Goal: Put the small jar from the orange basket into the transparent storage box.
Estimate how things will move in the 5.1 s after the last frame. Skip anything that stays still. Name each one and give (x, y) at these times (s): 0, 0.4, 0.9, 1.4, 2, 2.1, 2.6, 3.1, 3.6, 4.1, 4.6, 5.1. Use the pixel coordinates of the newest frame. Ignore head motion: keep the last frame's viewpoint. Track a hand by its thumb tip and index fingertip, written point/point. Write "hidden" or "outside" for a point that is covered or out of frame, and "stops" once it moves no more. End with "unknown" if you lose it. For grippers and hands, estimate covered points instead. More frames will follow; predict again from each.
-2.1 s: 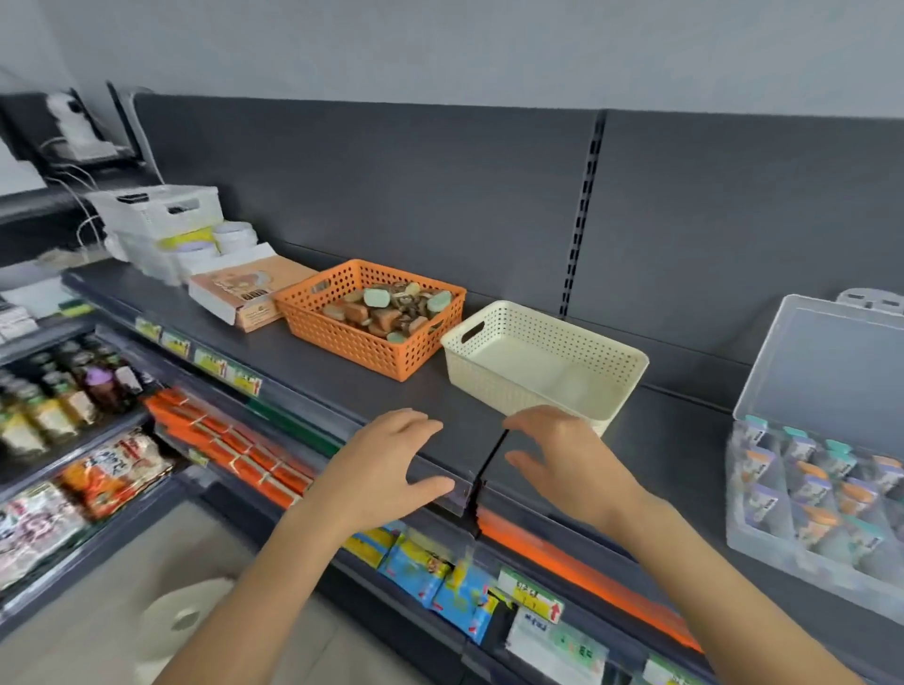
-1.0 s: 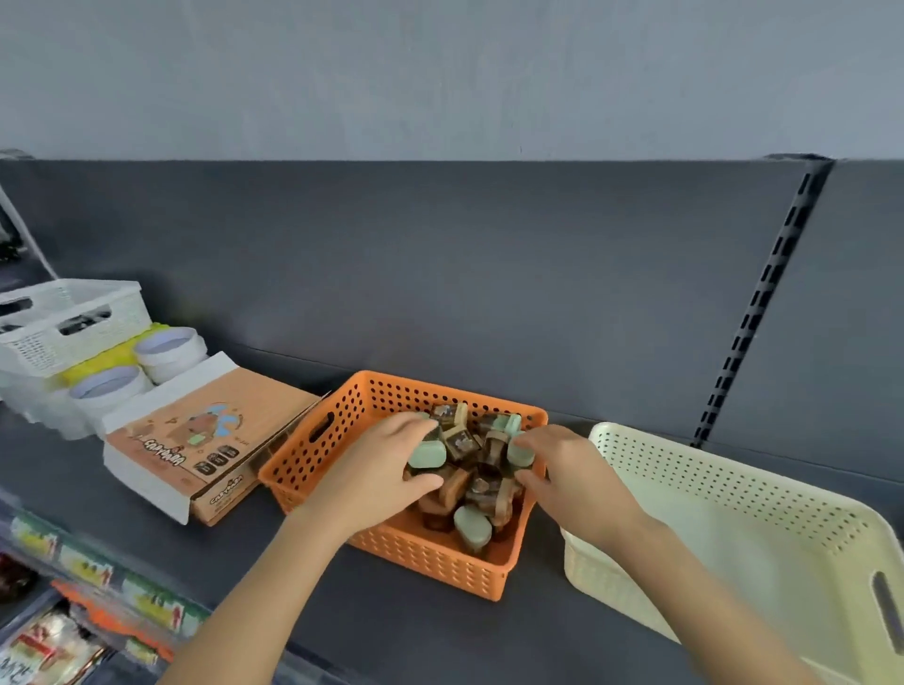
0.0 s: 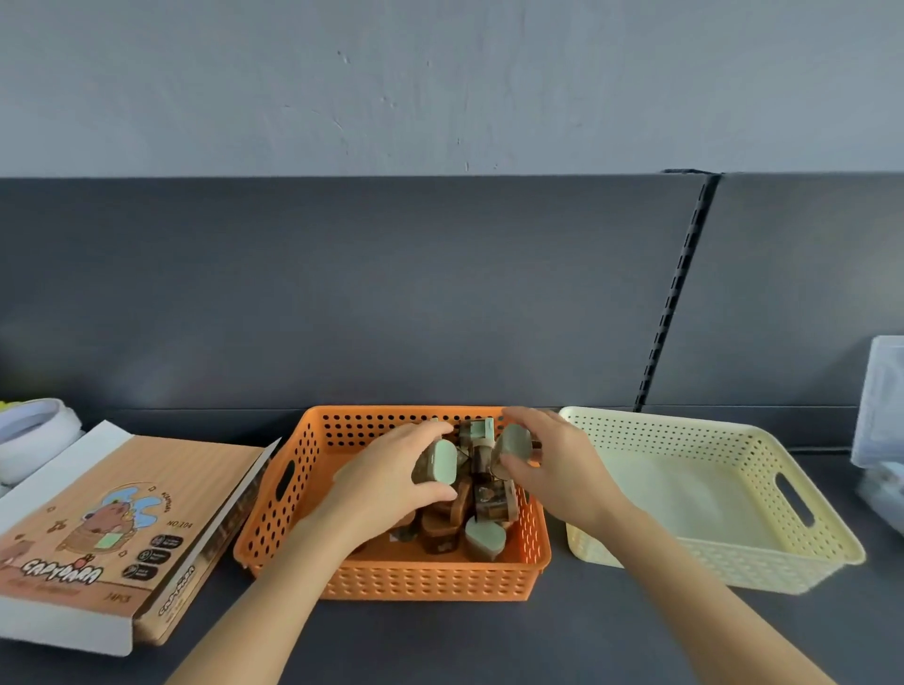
small jar with green lid: (439, 462) (484, 458) (720, 503) outside outside outside outside outside outside outside outside outside
small jar with green lid: (514, 445) (563, 464) (800, 521) outside outside outside outside outside outside outside outside outside
left hand: (459, 484)/(454, 420) (507, 478)/(502, 417) (713, 531)/(698, 451) outside outside outside outside outside outside outside outside outside
right hand: (505, 447)/(497, 400) (552, 464)/(546, 421) (770, 519)/(760, 461) outside outside outside outside outside outside outside outside outside

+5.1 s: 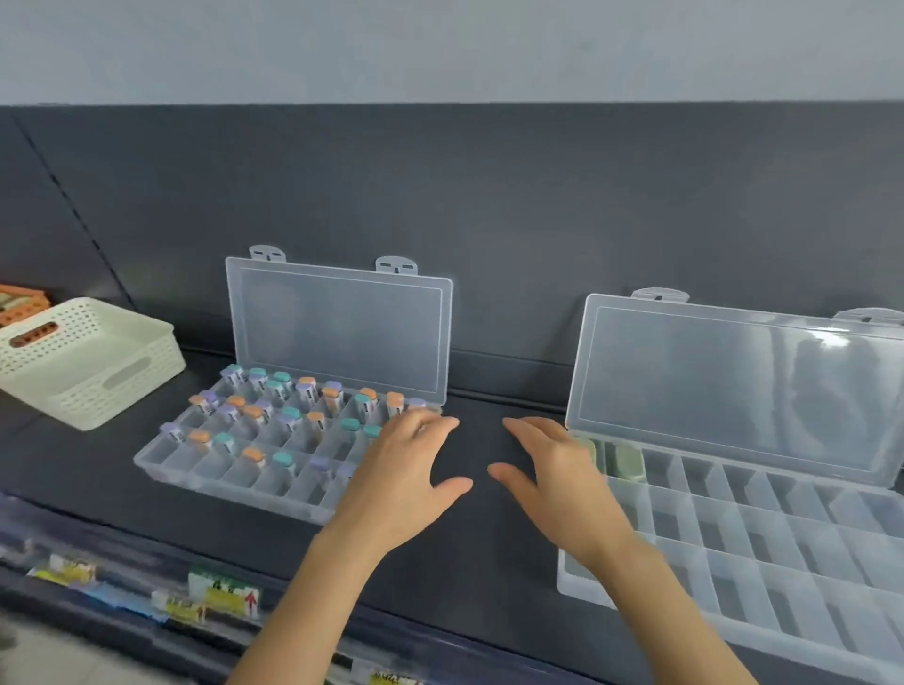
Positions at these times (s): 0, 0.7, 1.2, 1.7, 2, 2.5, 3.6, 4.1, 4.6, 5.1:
left hand: (474, 468)/(459, 404) (7, 544)/outside outside outside outside outside outside outside outside outside
right hand: (491, 460)/(503, 408) (37, 529)/(89, 445) outside outside outside outside outside outside outside outside

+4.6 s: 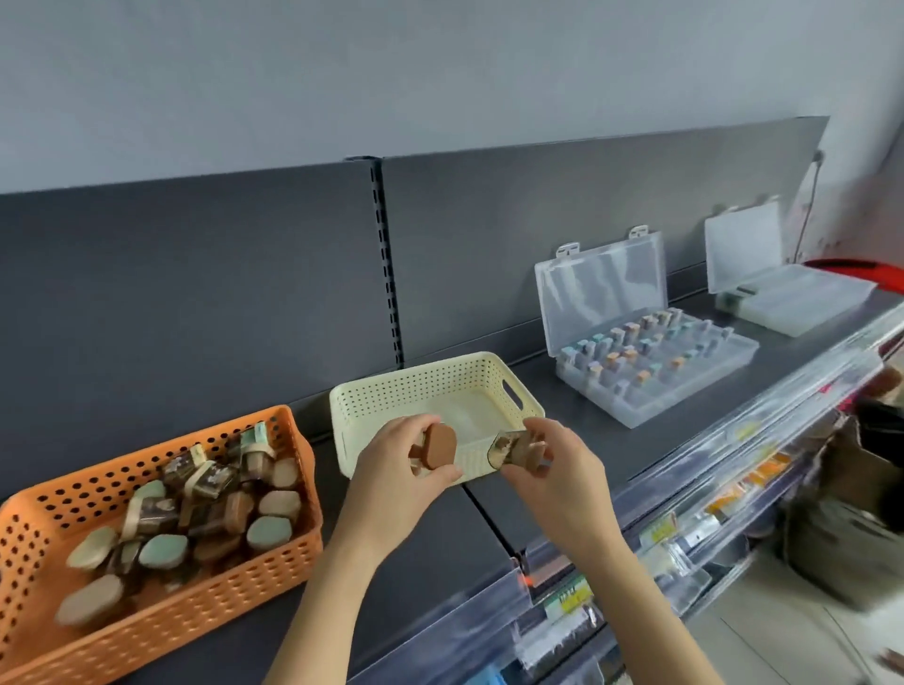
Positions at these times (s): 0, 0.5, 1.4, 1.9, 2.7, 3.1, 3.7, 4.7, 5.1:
small jar with brown lid: (435, 446) (707, 408) (853, 307) (840, 280) (791, 258) (782, 271) (785, 274) (812, 265) (823, 262)
small jar with tan lid: (517, 451) (770, 416) outside (898, 290) (828, 251) (800, 259) (785, 275) (819, 262) (835, 257)
left hand: (460, 463)/(444, 408) (723, 429)/(713, 384) (875, 318)/(850, 289) (850, 292)/(833, 272) (798, 267)/(773, 255) (788, 278)/(761, 270) (783, 284)/(751, 269) (793, 274)/(763, 257) (799, 295)/(765, 282)
right hand: (506, 462)/(519, 415) (760, 428)/(765, 384) outside (894, 295)/(892, 270) (822, 260)/(812, 241) (794, 271)/(778, 255) (779, 287)/(764, 279) (795, 272)/(777, 268) (806, 293)/(769, 273)

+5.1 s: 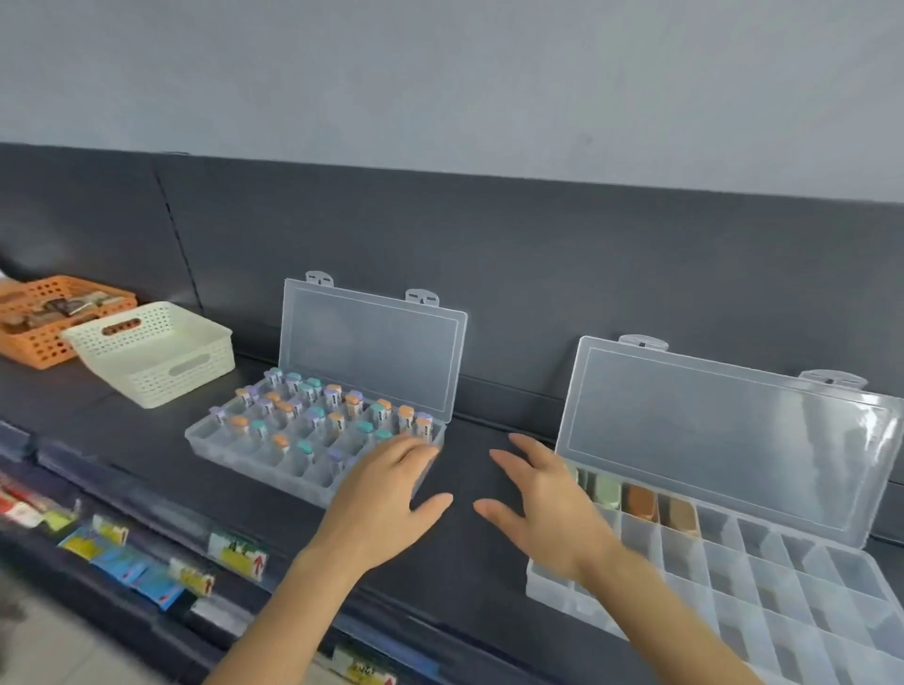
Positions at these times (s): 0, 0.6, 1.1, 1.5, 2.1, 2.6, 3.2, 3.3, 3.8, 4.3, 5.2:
small jar with tan lid: hidden hidden hidden outside outside outside outside (5, 321) (7, 301) (4, 292) (10, 292)
small jar with tan lid: hidden hidden hidden hidden hidden hidden hidden (56, 297) (65, 303) (41, 284) (22, 297)
left hand: (453, 487)/(443, 436) (90, 492)/(96, 444) outside outside outside outside outside/(24, 301) outside/(29, 307) (10, 303)/(21, 297) (9, 295)/(22, 285) (15, 294)/(33, 280)
right hand: (475, 495)/(488, 436) (135, 486)/(155, 449) outside/(12, 393) outside outside (3, 304)/(21, 287) (35, 300)/(56, 285) (48, 296)/(67, 283) (53, 306)/(79, 293) (35, 291)/(53, 275) (22, 312)/(22, 282)

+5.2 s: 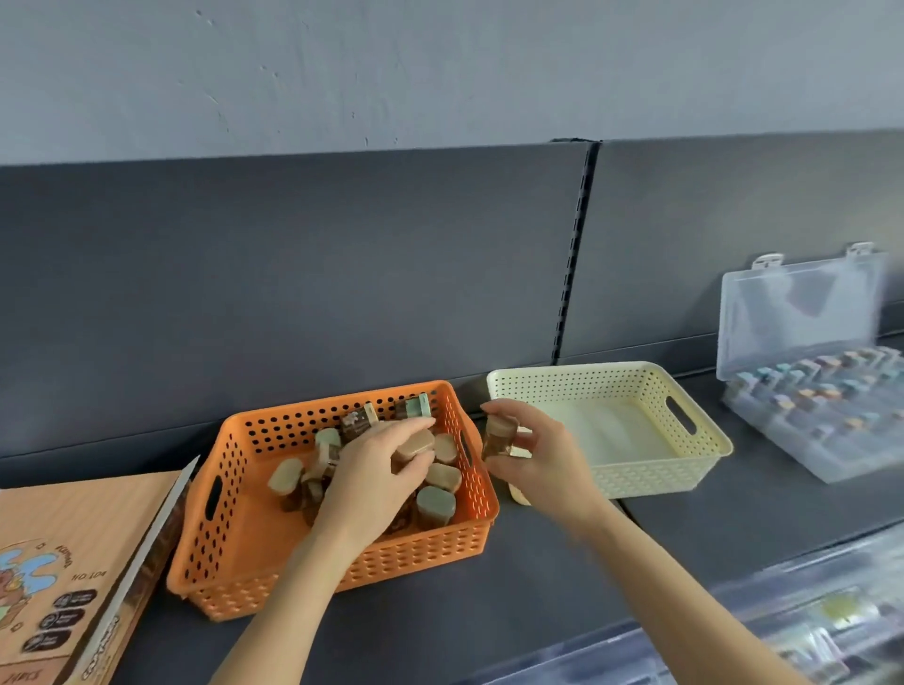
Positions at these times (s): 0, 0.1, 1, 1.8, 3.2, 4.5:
small jar with tan lid: (412, 446) (443, 447) (869, 451) outside outside outside
small jar with tan lid: (499, 435) (527, 439) outside outside outside outside
left hand: (430, 445)/(434, 407) (459, 447)/(463, 413) (880, 481)/(869, 419) outside outside outside
right hand: (486, 462)/(479, 411) (512, 459)/(508, 414) outside outside outside outside

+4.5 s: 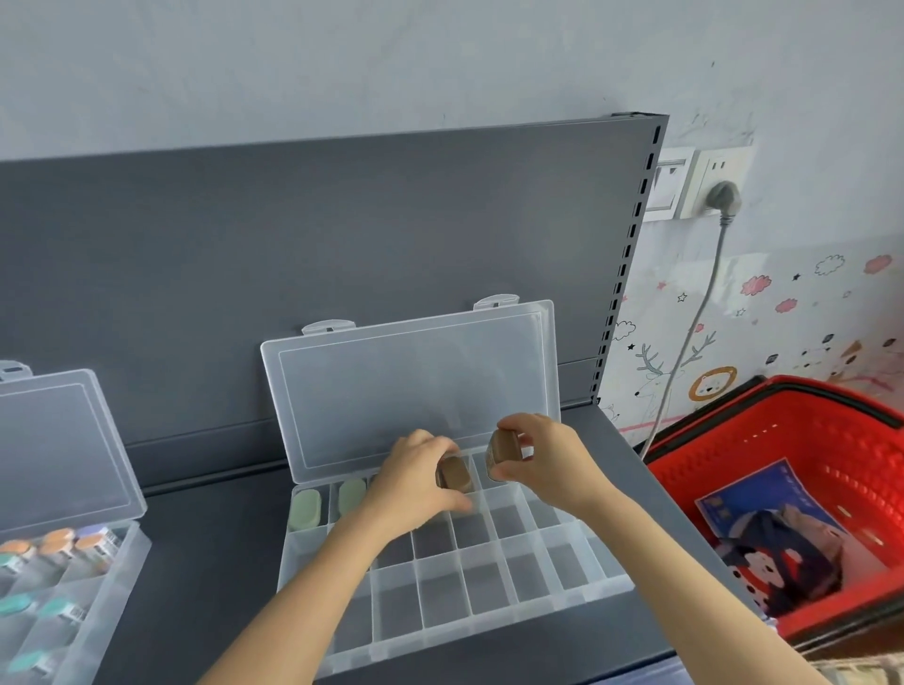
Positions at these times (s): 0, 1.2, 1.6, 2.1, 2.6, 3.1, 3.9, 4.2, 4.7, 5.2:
small jar with tan lid: (453, 473) (438, 488) (438, 488) (438, 488) hidden hidden hidden hidden hidden hidden
small jar with tan lid: (504, 449) (470, 478) (470, 478) (470, 478) hidden hidden hidden hidden hidden hidden
left hand: (476, 497)/(458, 443) (416, 497)/(402, 441) (276, 561)/(257, 494) outside outside outside unknown
right hand: (499, 470)/(501, 440) (450, 482)/(451, 438) (309, 550)/(309, 487) outside outside outside outside outside outside outside

